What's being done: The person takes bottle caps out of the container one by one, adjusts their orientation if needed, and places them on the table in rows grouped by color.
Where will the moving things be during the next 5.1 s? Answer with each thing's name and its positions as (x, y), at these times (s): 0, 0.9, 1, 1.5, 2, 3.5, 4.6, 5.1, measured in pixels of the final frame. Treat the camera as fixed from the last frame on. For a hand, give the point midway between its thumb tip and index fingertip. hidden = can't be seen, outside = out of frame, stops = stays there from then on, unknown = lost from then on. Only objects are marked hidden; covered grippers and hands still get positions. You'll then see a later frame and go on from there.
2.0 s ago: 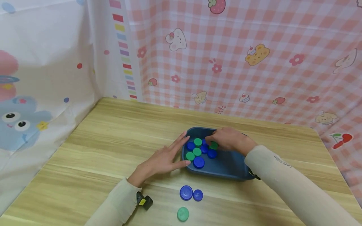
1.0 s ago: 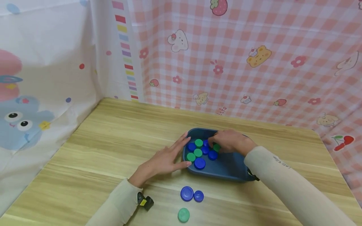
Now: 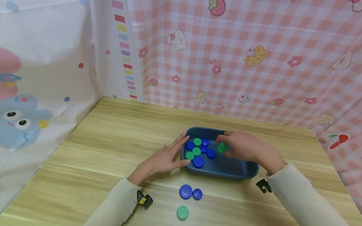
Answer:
green bottle cap: (223, 148) (213, 178) (210, 183) (204, 198) (199, 208) (195, 215) stops
right hand: (217, 150) (207, 179) (205, 183) (198, 197) (193, 205) (189, 214) (192, 214) (197, 202)

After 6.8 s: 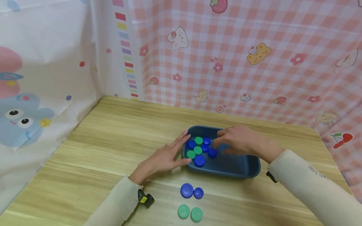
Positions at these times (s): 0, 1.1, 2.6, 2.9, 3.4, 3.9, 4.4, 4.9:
blue bottle cap: (212, 153) (214, 152) (220, 152) (221, 154) (223, 165) (217, 182) (213, 194) (211, 195)
right hand: (216, 151) (212, 155) (215, 154) (216, 156) (216, 167) (211, 183) (207, 192) (206, 192)

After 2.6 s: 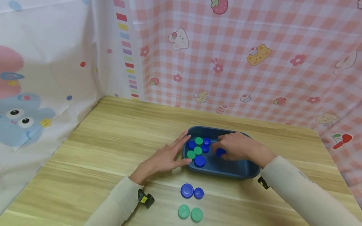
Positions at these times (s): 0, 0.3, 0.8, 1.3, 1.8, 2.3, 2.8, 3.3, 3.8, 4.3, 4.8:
blue bottle cap: (221, 152) (222, 155) (223, 165) (217, 183) (213, 194) (211, 195) stops
right hand: (215, 154) (216, 156) (217, 167) (212, 183) (207, 192) (206, 192) (205, 192) (204, 192) (204, 193) (206, 187) (210, 168)

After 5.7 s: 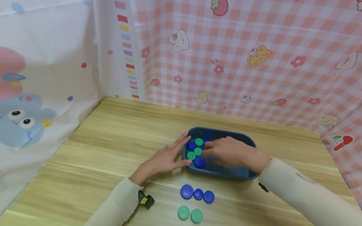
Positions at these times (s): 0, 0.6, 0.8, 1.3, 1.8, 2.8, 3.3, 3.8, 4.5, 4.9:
large blue bottle cap: (200, 162) (200, 162) (201, 163) (205, 164) (205, 164) (212, 160) (221, 165) (228, 179) (226, 198) (224, 201)
right hand: (205, 160) (200, 162) (200, 162) (201, 164) (201, 164) (208, 162) (216, 166) (222, 179) (221, 196) (218, 198)

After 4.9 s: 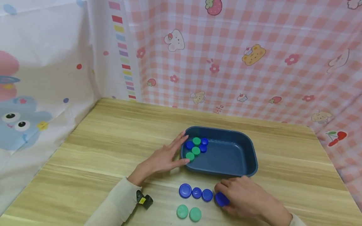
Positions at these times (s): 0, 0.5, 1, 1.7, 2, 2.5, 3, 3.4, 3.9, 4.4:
right hand: (216, 196) (214, 196) (213, 195) (213, 196) (213, 196) (213, 185) (208, 168) (201, 160) (197, 153) (194, 151)

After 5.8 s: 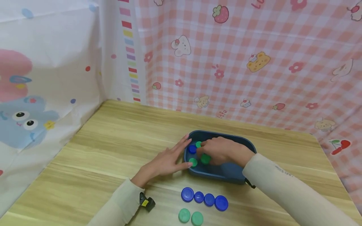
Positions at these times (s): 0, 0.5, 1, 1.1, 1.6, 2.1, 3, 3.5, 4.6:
green bottle cap: (205, 159) (214, 163) (217, 176) (216, 181) (215, 204) (214, 217) (210, 221) stops
right hand: (202, 159) (210, 164) (214, 176) (213, 180) (212, 202) (210, 217) (206, 220) (205, 221) (210, 185)

